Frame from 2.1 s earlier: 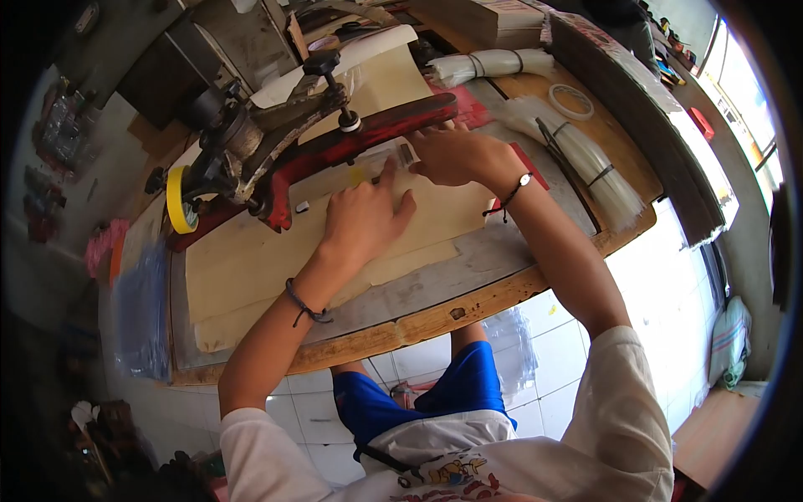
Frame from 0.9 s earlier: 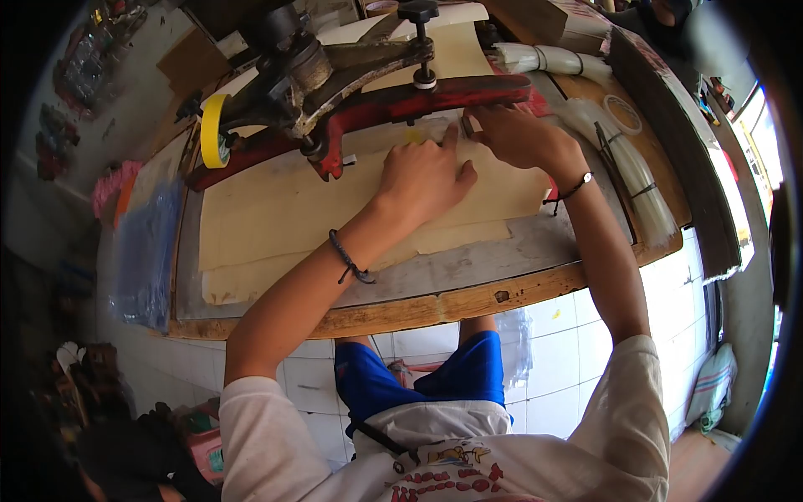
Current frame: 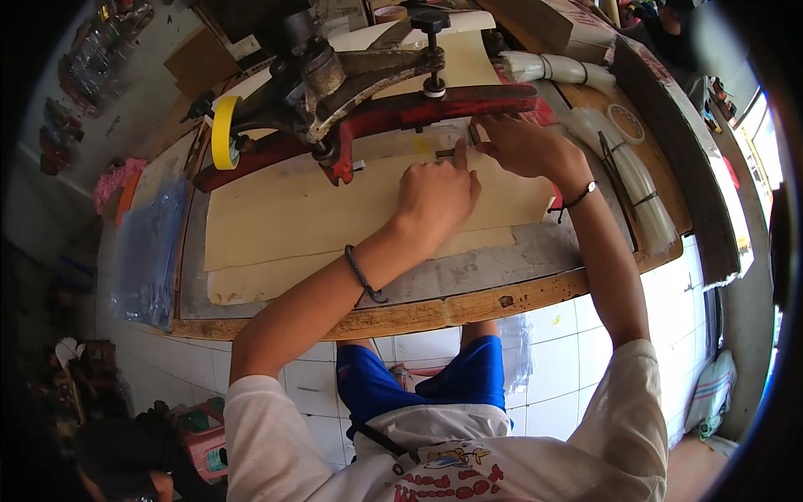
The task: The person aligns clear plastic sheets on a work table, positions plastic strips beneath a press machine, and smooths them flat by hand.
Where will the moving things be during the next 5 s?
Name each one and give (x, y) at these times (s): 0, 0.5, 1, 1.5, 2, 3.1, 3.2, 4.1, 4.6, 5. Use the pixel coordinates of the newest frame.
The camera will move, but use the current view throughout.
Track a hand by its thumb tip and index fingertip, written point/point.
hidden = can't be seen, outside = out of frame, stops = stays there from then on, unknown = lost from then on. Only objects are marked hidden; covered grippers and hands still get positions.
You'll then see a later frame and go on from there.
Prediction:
right hand: (481, 146)/(477, 118) (482, 147)/(475, 119) (484, 146)/(476, 121) (483, 144)/(476, 123) (485, 140)/(475, 125) (495, 137)/(472, 121) (492, 137)/(473, 123) (485, 143)/(476, 124) stops

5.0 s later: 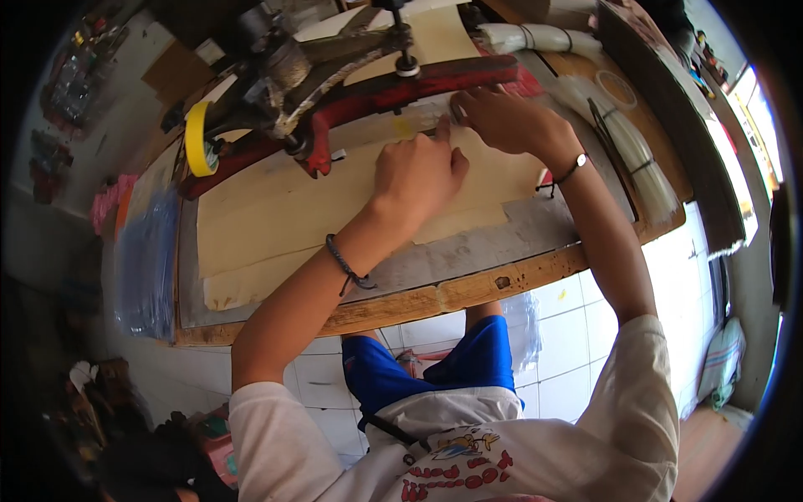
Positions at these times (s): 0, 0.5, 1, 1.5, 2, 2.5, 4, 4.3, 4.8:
left hand: (455, 157)/(442, 121) (457, 156)/(447, 120) (458, 155)/(445, 121) (458, 154)/(445, 118) (444, 158)/(428, 135) (448, 162)/(429, 137) (470, 190)/(450, 197) (473, 190)/(453, 196) (469, 176)/(446, 127)
right hand: (471, 123)/(462, 103) (477, 121)/(466, 108) (477, 121)/(468, 108) (477, 125)/(466, 109) (462, 143)/(464, 99) (458, 159)/(468, 94) (484, 174)/(502, 166) (478, 183)/(498, 169) (479, 158)/(476, 100)

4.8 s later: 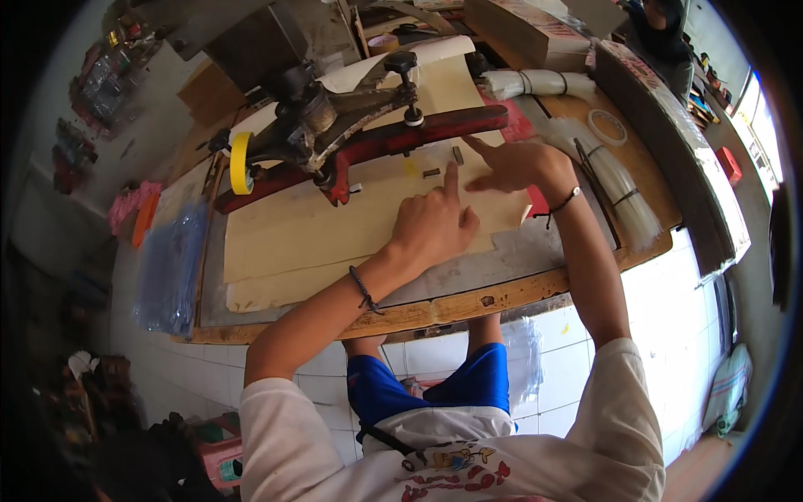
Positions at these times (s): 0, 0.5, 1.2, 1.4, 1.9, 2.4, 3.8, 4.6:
clear plastic strip: (393, 164) (391, 166) (394, 164) (399, 164) (400, 164) (398, 165) (386, 166) (362, 176)
left hand: (463, 210)/(446, 168) (454, 192)/(441, 163) (450, 200)/(443, 171) (447, 196)/(434, 166) (440, 192)/(429, 170) (435, 194)/(432, 168) (426, 200)/(425, 166) (423, 227)/(422, 206)
right hand: (472, 195)/(474, 144) (451, 181)/(452, 143) (451, 183)/(456, 145) (456, 184)/(455, 145) (454, 187)/(458, 147) (448, 189)/(456, 145) (447, 196)/(447, 146) (443, 197)/(435, 166)

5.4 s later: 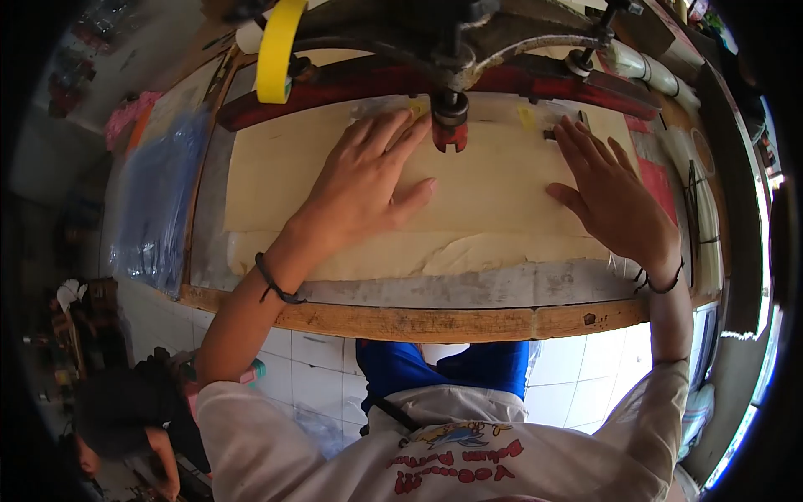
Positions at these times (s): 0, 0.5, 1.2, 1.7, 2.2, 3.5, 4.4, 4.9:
left hand: (423, 182)/(420, 130) (436, 171)/(430, 125) (411, 163)/(403, 126) (399, 166)/(382, 122) (378, 157)/(368, 123) (378, 163)/(367, 124) (377, 166)/(370, 125) (385, 167)/(385, 135)
right hand: (558, 186)/(566, 128) (554, 196)/(572, 132) (546, 190)/(560, 129) (551, 199)/(565, 127) (543, 210)/(564, 136) stops

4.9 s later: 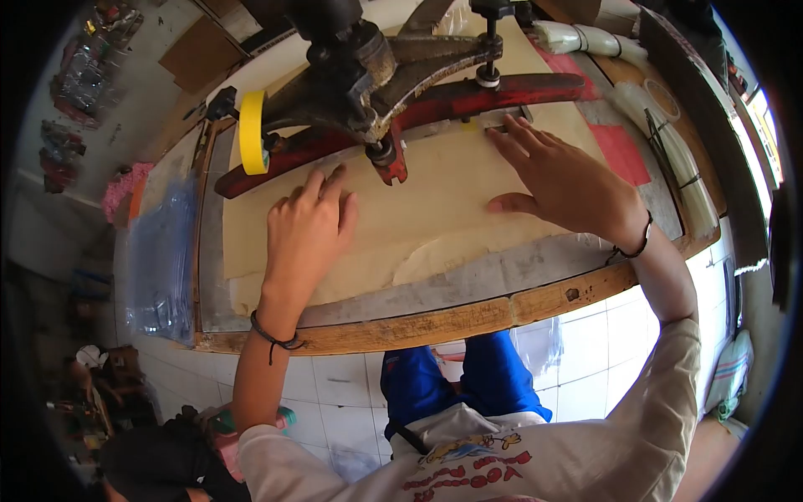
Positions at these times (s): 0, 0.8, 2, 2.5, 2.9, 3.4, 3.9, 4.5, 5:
clear plastic strip: hidden hidden hidden hidden hidden hidden (474, 487) (395, 323) (404, 236)
left hand: (346, 198)/(341, 171) (341, 194)/(331, 164) (342, 265)/(328, 221) (338, 313)/(318, 276) (330, 313)/(316, 278) (324, 310)/(310, 281) (374, 394)/(369, 329) (418, 370)/(401, 372) (348, 244)/(364, 258)
right hand: (495, 206)/(502, 129) (500, 201)/(507, 128) (541, 213)/(542, 170) (693, 184)/(692, 175) (634, 105)/(641, 101) (658, 85)/(656, 82) (517, 436)/(485, 449) (426, 270)/(426, 257) (490, 223)/(477, 216)

